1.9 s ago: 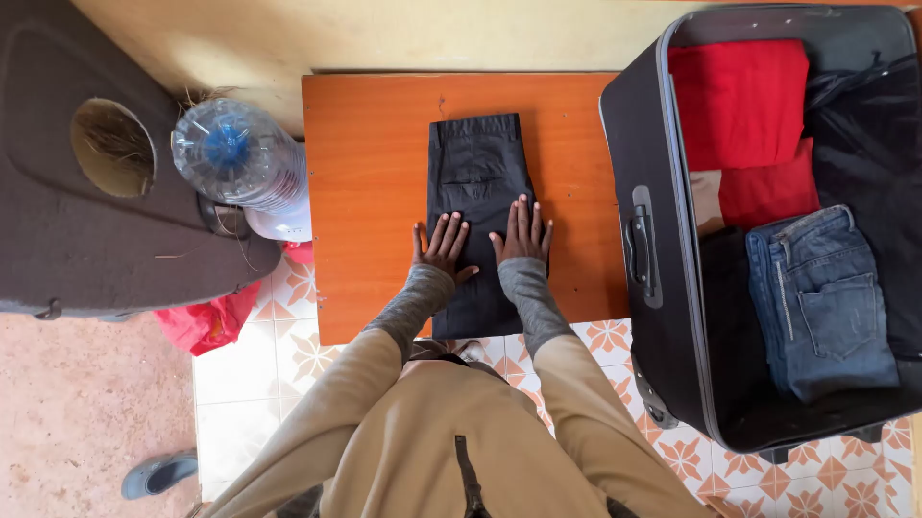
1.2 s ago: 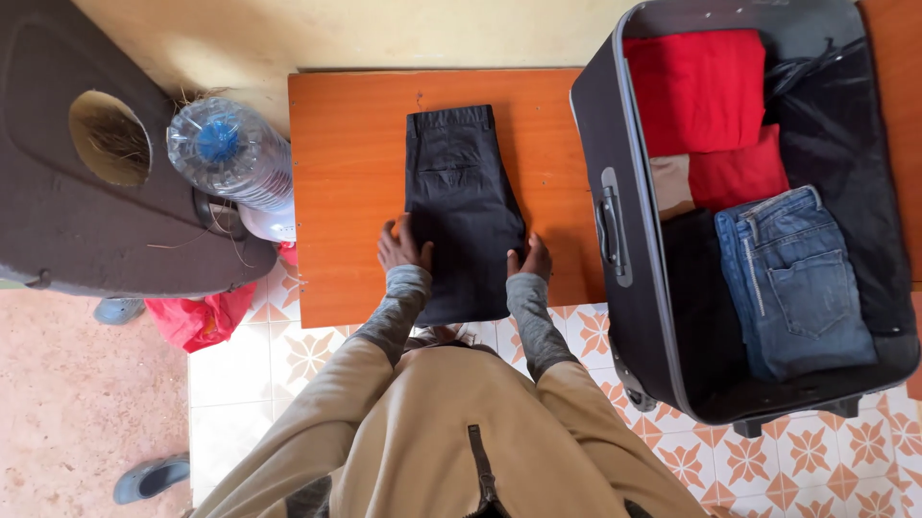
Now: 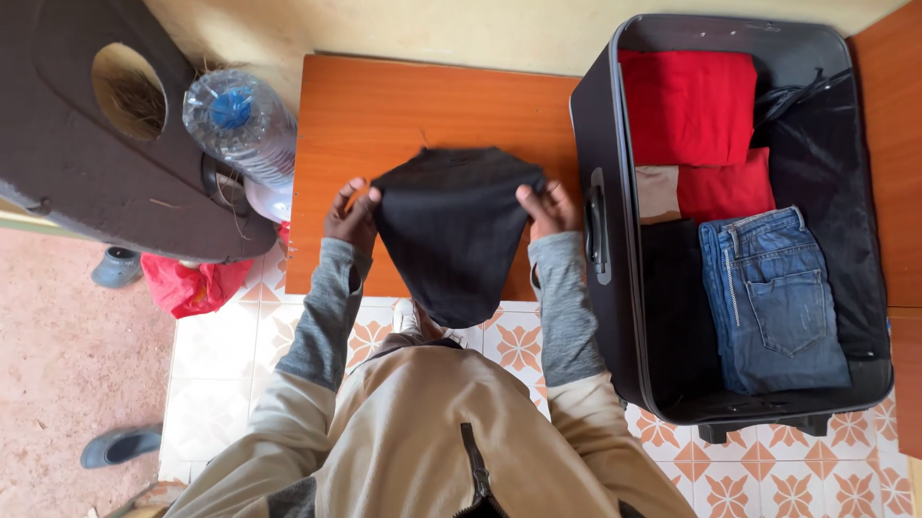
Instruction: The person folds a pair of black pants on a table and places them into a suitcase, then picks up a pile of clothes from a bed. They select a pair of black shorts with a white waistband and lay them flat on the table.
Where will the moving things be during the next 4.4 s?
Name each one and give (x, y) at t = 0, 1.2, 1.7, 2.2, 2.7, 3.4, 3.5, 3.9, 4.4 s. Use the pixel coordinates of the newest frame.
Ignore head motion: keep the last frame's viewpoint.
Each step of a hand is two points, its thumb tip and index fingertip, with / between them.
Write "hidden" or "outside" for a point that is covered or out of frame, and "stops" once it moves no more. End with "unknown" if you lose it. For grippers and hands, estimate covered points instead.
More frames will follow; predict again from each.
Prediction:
black pants: (455, 230) (478, 239) (472, 233) (484, 142) (430, 214) (423, 227) (423, 227) (425, 225) (433, 224)
left hand: (370, 196)/(359, 182) (423, 189)/(418, 181) (355, 200)/(439, 208) (394, 138)/(392, 134) (420, 270)/(425, 272) (432, 254)/(407, 243) (433, 268)/(416, 256) (428, 236)/(426, 237) (446, 234)/(431, 226)
right hand: (522, 191)/(531, 183) (492, 194)/(507, 164) (544, 240)/(541, 222) (618, 213)/(581, 206) (544, 298)/(533, 282) (531, 275)/(539, 275) (532, 274)/(537, 272) (553, 260)/(567, 251) (542, 300)/(559, 274)

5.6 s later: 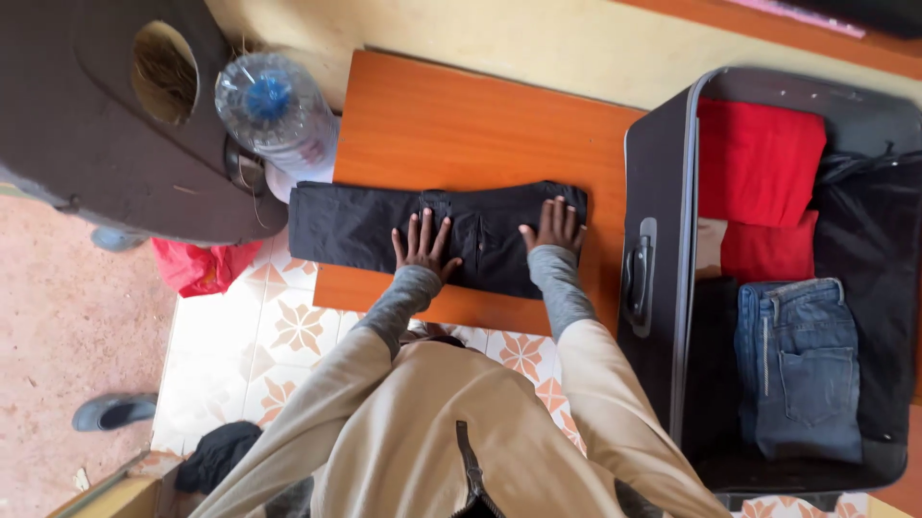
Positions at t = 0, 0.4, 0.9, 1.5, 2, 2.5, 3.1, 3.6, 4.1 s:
black pants: (444, 235) (444, 235) (444, 235) (444, 235) (444, 235) (444, 235) (444, 235) (466, 247) (486, 260)
left hand: (461, 260)/(447, 218) (458, 263)/(446, 217) (454, 280)/(445, 232) (486, 271)/(482, 224) (451, 282)/(443, 239) (422, 263)/(400, 225) (463, 259)/(461, 219) (393, 197)/(346, 170) (390, 191)/(385, 185)
right hand: (519, 224)/(546, 196) (456, 229)/(476, 191) (503, 253)/(537, 227) (524, 285)/(562, 260) (533, 284)/(569, 260) (541, 284)/(575, 260) (467, 279)/(489, 251) (463, 276)/(494, 248) (457, 260)/(475, 241)

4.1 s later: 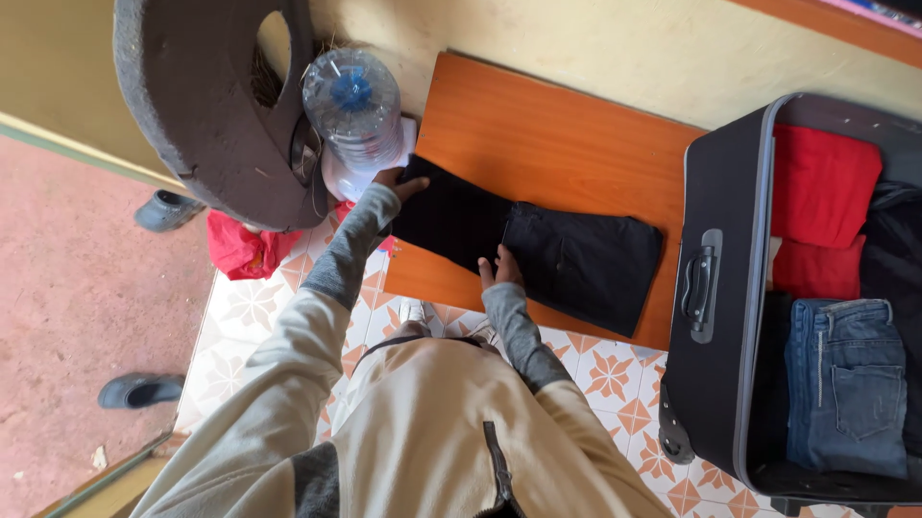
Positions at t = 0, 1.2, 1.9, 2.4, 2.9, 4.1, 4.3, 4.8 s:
black pants: (526, 249) (560, 250) (592, 248) (528, 236) (518, 231) (556, 244) stops
left hand: (427, 182)/(421, 176) (509, 262)/(496, 213) (513, 216)/(499, 206) (434, 193)/(423, 186) (432, 197)/(420, 190) (535, 258)/(528, 244) (543, 257)/(537, 239) (484, 260)/(480, 214)
right hand: (483, 257)/(502, 240) (550, 253)/(558, 248) (513, 225)/(508, 208) (462, 252)/(499, 231) (471, 243)/(499, 231) (611, 254)/(621, 246) (608, 251)/(619, 243) (605, 256)/(613, 245)

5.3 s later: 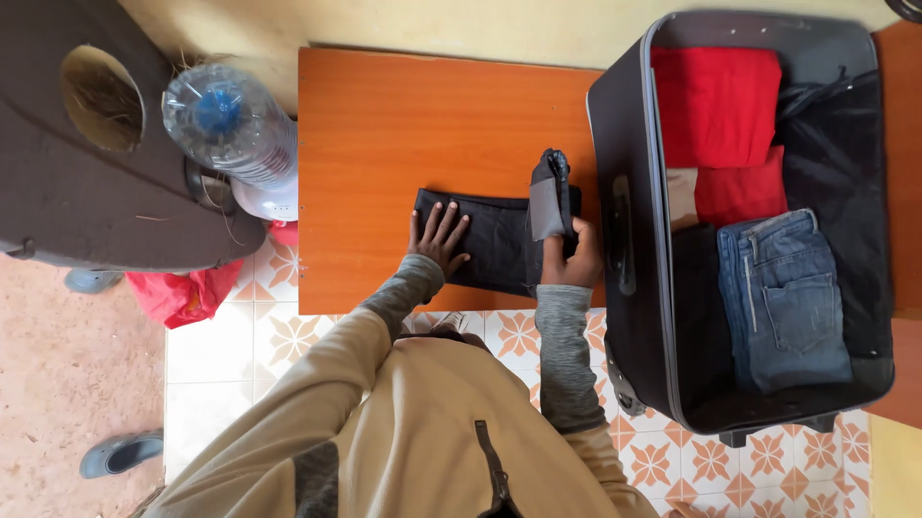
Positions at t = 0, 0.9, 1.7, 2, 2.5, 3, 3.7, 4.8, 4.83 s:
black pants: (504, 237) (517, 247) (500, 249) (491, 249) (467, 264) (449, 266) (450, 272) (445, 285) (445, 285)
left hand: (469, 258)/(465, 216) (453, 261)/(470, 215) (438, 246)/(416, 217) (429, 247)/(402, 214) (409, 241)/(401, 190) (484, 218)/(457, 214) (464, 214)/(460, 208) (471, 272)/(463, 240) (469, 271)/(460, 239)
right hand: (557, 231)/(564, 219) (503, 239)/(508, 228) (464, 265)/(465, 258) (535, 278)/(568, 262) (520, 273)/(535, 271) (521, 234)/(524, 251) (508, 244)/(525, 222) (494, 279)/(507, 257) (493, 279)/(508, 258)

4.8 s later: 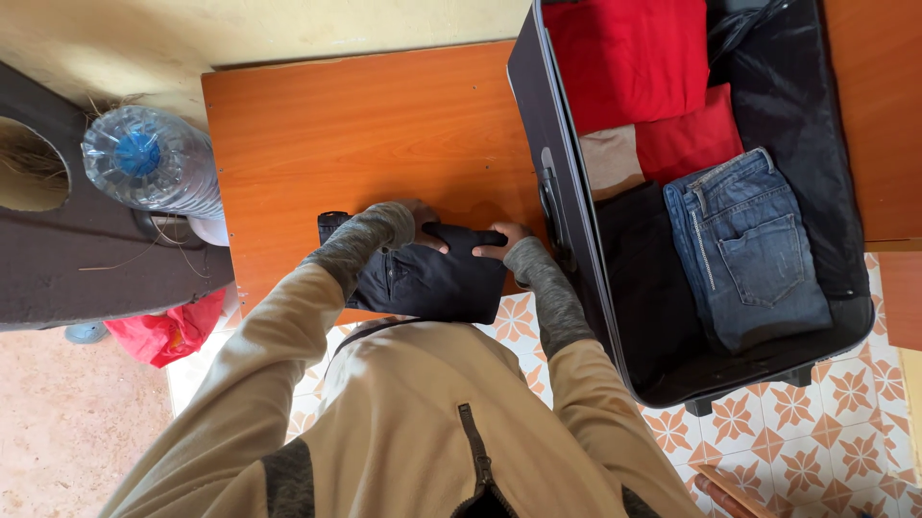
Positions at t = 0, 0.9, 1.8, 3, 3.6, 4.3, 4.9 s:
black pants: (425, 270) (436, 232) (438, 226) (710, 264) (670, 226) (631, 220) (669, 225)
left hand: (445, 252)/(433, 220) (429, 186)/(421, 162) (409, 240)/(367, 234) (669, 159)/(661, 121) (640, 163)/(646, 115) (658, 125)/(656, 99) (660, 122)/(652, 100)
right hand: (473, 256)/(487, 232) (492, 238)/(520, 240) (493, 251)/(510, 249) (774, 333)/(754, 314) (732, 276)/(704, 311) (697, 274)/(682, 296) (655, 237)/(706, 258)

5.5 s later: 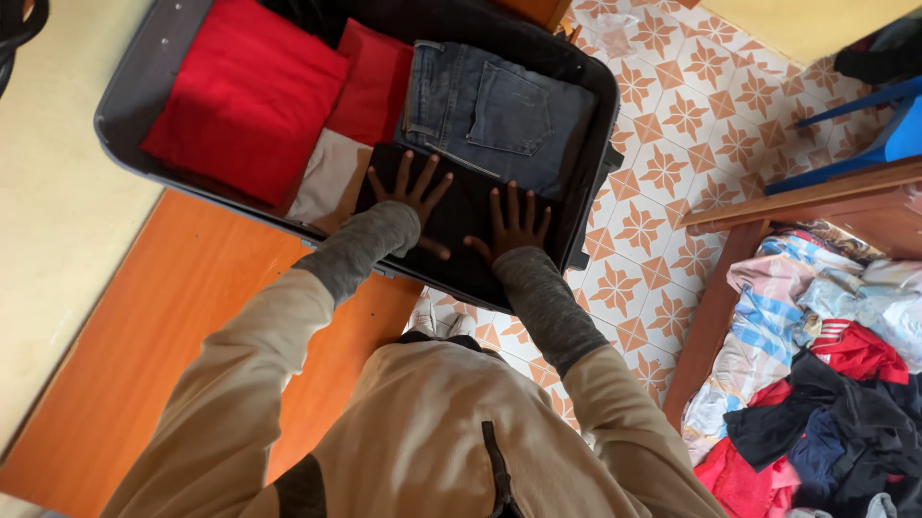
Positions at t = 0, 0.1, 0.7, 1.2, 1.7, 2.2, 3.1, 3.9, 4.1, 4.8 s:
left hand: (450, 260)/(451, 177) (443, 268)/(449, 178) (431, 280)/(455, 183) (434, 279)/(457, 184) (458, 273)/(463, 178) (619, 265)/(635, 250) (844, 363)/(853, 362) (880, 351)/(890, 355) (893, 352)/(904, 356) (893, 341)/(903, 344)
right hand: (467, 240)/(497, 189) (476, 254)/(505, 200) (526, 314)/(524, 290) (522, 284)/(536, 212) (514, 252)/(520, 218) (636, 275)/(631, 262) (901, 398)/(883, 386) (914, 385)/(896, 377) outside outside

